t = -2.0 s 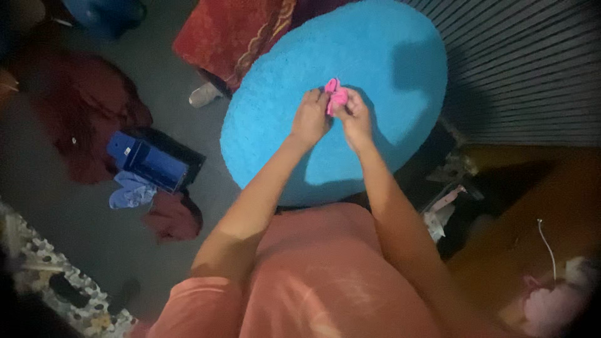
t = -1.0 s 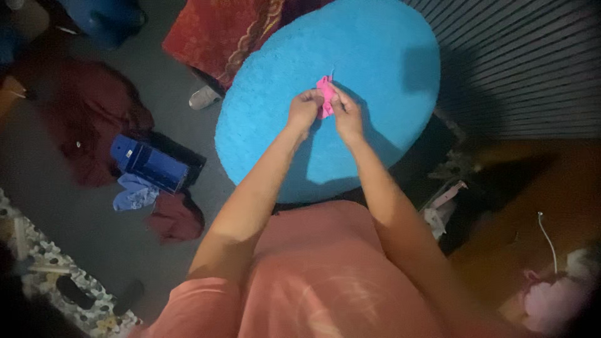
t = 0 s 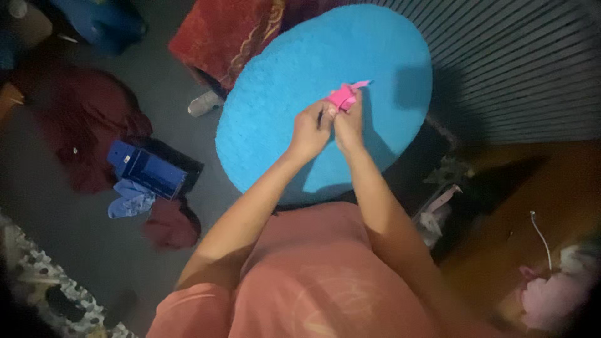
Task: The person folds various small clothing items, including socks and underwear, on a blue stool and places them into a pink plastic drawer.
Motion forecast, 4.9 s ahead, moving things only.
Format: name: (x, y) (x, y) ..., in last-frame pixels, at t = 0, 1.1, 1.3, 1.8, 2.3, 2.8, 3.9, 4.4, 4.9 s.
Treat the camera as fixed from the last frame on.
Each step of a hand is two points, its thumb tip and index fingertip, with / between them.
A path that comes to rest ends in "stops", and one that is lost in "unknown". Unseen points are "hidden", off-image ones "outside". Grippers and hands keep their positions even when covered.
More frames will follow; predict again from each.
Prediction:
hot pink underwear: (344, 97) (369, 119) (422, 171) outside outside outside hidden hidden hidden
left hand: (331, 108)/(331, 107) (376, 125)/(361, 106) (418, 167)/(425, 149) outside outside outside outside outside (493, 332)/(508, 318)
right hand: (334, 102)/(348, 84) (370, 151)/(406, 122) (418, 190)/(449, 170) outside outside outside outside outside outside

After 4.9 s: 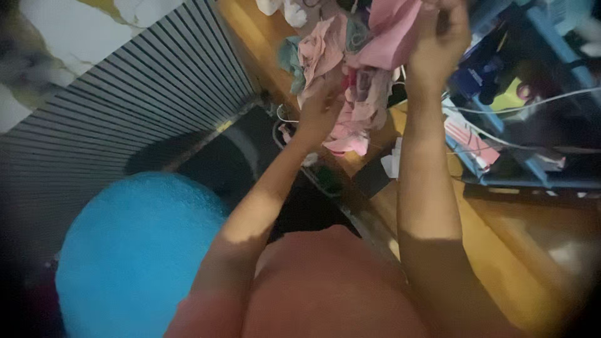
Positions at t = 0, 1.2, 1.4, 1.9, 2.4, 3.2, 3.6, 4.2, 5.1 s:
light pink underwear: (391, 36) (26, 51) (40, 114) (100, 155) (101, 141) (101, 140) (117, 146) (124, 154) (106, 174)
left hand: (341, 99)/(337, 81) outside (23, 142)/(13, 135) (111, 170)/(118, 186) (121, 184)/(127, 183) (104, 174)/(85, 178) (121, 167)/(107, 156) (126, 167)/(120, 162) (119, 175)/(107, 175)
right hand: (426, 4)/(424, 4) (43, 22)/(33, 20) (93, 128)/(81, 133) (64, 162)/(40, 161) (82, 170)/(70, 174) (107, 169)/(91, 167) (130, 129)/(128, 131) (130, 130)/(124, 128) (129, 162)/(104, 161)

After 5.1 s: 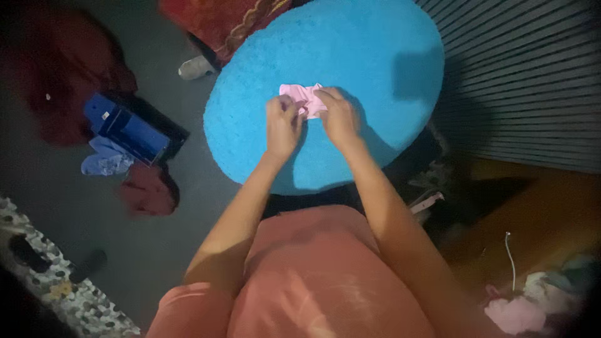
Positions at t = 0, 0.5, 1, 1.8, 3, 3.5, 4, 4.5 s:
light pink underwear: (303, 100) (308, 101) (323, 103) (345, 98) (533, 209) (558, 310) (517, 318) (524, 325)
left hand: (304, 114)/(302, 104) (310, 111)/(300, 100) (311, 105)/(315, 104) (330, 99)/(332, 105) (549, 218)/(539, 194) (565, 319)/(565, 312) (527, 326)/(522, 311) (535, 328)/(536, 308)
right hand: (320, 115)/(317, 90) (313, 115)/(310, 99) (328, 107)/(326, 94) (333, 103)/(344, 95) (513, 228)/(557, 228) outside outside outside

